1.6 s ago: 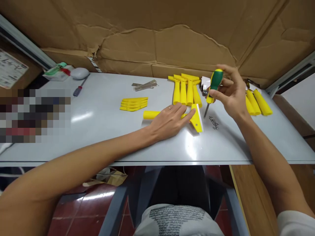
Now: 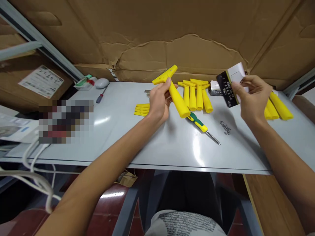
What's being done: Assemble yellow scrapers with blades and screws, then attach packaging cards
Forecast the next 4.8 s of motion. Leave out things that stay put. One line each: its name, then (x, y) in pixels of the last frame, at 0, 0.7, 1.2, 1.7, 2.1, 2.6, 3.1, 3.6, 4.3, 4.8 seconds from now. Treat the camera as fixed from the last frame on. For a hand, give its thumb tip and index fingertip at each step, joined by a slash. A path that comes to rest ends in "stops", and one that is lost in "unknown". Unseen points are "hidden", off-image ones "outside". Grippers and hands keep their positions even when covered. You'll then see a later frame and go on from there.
yellow scraper with fitted blade: (173, 92) (172, 87) (172, 82) (175, 84) (174, 84) (177, 85) (187, 70) (187, 70) (187, 86) (192, 88)
black and white packaging card: (232, 84) (209, 100) (216, 101) (217, 100) (219, 100) (221, 97) (240, 88) (233, 91) (228, 92) (234, 92)
left hand: (170, 71)/(171, 85) (168, 75)/(169, 83) (166, 69)/(165, 78) (170, 77)/(167, 80) (168, 78)/(167, 79) (175, 74)/(169, 79) (189, 58)/(181, 55) (190, 60)/(183, 56) (186, 73)/(183, 79) (188, 78)/(186, 79)
right hand: (228, 84)/(235, 81) (208, 97)/(205, 90) (208, 97)/(207, 92) (206, 99)/(211, 91) (204, 100)/(212, 91) (201, 101)/(217, 90) (225, 83)/(223, 82) (221, 86)/(221, 84) (211, 95)/(219, 85) (222, 85)/(225, 82)

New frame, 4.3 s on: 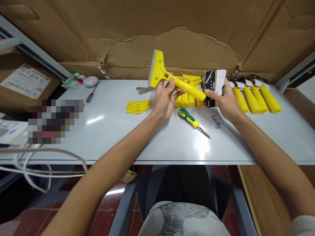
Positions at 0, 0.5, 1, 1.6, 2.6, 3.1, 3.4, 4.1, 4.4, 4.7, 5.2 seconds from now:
black and white packaging card: (215, 87) (219, 86) (220, 86) (215, 89) (218, 89) (207, 95) (199, 98) (219, 86) (218, 88) (215, 88) (213, 89)
left hand: (174, 69)/(173, 75) (177, 74)/(176, 75) (169, 73)/(168, 74) (177, 70)/(173, 68) (173, 70)/(170, 73) (170, 73)/(173, 76) (172, 70)/(173, 73) (173, 70)/(173, 75) (175, 73)/(172, 76) (169, 71)/(168, 74) (173, 71)/(169, 73)
right hand: (201, 91)/(210, 80) (210, 81)/(215, 78) (219, 77)/(219, 78) (216, 79)/(214, 80) (215, 74)/(212, 91) (197, 95)/(202, 91) (190, 108)/(199, 90) (215, 77)/(205, 90) (218, 75)/(205, 93) (212, 76)/(206, 95) (204, 82)/(203, 96)

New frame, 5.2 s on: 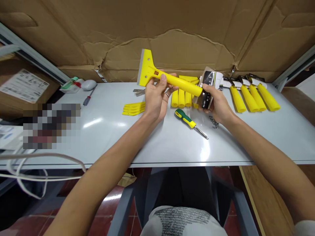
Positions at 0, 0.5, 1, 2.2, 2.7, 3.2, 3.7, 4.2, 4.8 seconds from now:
yellow scraper with fitted blade: (170, 79) (167, 77) (175, 80) (194, 95) (204, 104) (190, 96) (253, 85) (247, 90) (244, 93)
black and white packaging card: (210, 88) (201, 89) (197, 92) (198, 100) (197, 94) (181, 89) (244, 71) (241, 78) (239, 78)
left hand: (168, 71)/(164, 73) (171, 69)/(169, 72) (175, 74)/(174, 77) (179, 77)/(177, 82) (191, 81)/(190, 105) (182, 85)/(176, 76) (171, 89)/(175, 85) (151, 78)/(155, 75) (144, 94)/(146, 91)
right hand: (200, 82)/(200, 95) (202, 83)/(186, 95) (190, 102)/(190, 93) (193, 106)/(193, 98) (195, 97)/(191, 98) (190, 104)/(189, 83) (247, 81)/(250, 73) (237, 83)/(243, 75) (199, 98)/(197, 95)

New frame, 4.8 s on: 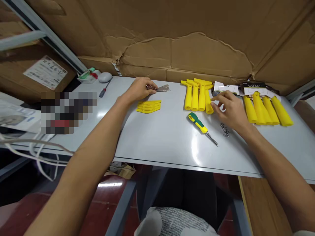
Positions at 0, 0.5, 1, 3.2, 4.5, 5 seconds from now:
green and yellow screwdriver: (202, 128) (202, 128) (202, 128) (202, 128) (209, 126) (210, 130)
yellow scraper body: (208, 99) (207, 99) (208, 97) (211, 81) (175, 135) (173, 134)
left hand: (157, 94)/(159, 90) (169, 96)/(171, 88) (193, 112)/(196, 104) (193, 82)/(200, 90) (196, 114)/(189, 113) (162, 94)/(157, 90)
right hand: (212, 105)/(210, 102) (206, 113)/(203, 104) (209, 103)/(206, 96) (239, 90)/(249, 97) (206, 125)/(200, 113) (205, 113)/(205, 112)

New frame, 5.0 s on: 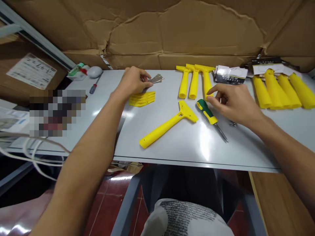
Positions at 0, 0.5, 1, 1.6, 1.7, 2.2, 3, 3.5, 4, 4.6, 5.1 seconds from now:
yellow scraper body: (168, 125) (168, 125) (168, 125) (168, 125) (168, 125) (168, 125) (164, 124) (172, 116) (173, 110) (172, 109) (179, 115)
flat steel scraper blade: (154, 80) (164, 65) (203, 91) (205, 93) (206, 93) (204, 94) (217, 94) (224, 83) (226, 84) (217, 93) (208, 91)
left hand: (155, 84)/(150, 79) (168, 65)/(163, 69) (200, 104)/(196, 100) (195, 106)/(202, 107) (194, 106)/(202, 108) (202, 111)/(201, 94) (185, 121)/(187, 103) (191, 121)/(192, 104) (193, 107)/(192, 103) (203, 81)/(191, 94) (207, 117)/(201, 112)
right hand: (204, 100)/(204, 99) (208, 83)/(211, 89) (201, 88)/(210, 96) (199, 93)/(210, 96) (201, 93)/(212, 96) (207, 91)/(209, 91) (210, 84)/(225, 90) (214, 82)/(235, 83) (214, 84)/(228, 80) (202, 97)/(223, 75) (201, 103)/(217, 77)

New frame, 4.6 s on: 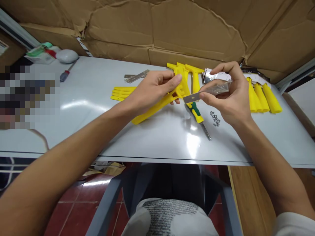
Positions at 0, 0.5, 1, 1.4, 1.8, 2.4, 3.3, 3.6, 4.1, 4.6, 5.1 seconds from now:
yellow scraper body: (161, 103) (168, 111) (167, 110) (164, 106) (160, 104) (158, 102) (161, 102) (162, 103) (164, 106) (163, 104) (156, 114)
flat steel scraper blade: (207, 92) (198, 89) (198, 88) (193, 94) (189, 97) (189, 97) (187, 97) (187, 96) (189, 96) (185, 89) (181, 115)
left hand: (194, 80)/(182, 92) (196, 115)/(191, 111) (202, 110)/(189, 105) (203, 101)/(188, 97) (195, 100)/(181, 102) (198, 100)/(177, 99) (199, 97)/(176, 101) (199, 97)/(176, 100) (201, 102)/(180, 100) (201, 93)/(177, 95) (186, 118)/(175, 107)
right hand: (192, 96)/(213, 76) (192, 100)/(207, 77) (189, 101)/(203, 78) (189, 98)/(191, 77) (187, 103)/(188, 85) (187, 102)/(189, 87) (182, 102)/(189, 85) (181, 101)/(188, 85) (185, 99)/(191, 77) (175, 112)/(179, 106) (190, 95)/(196, 103)

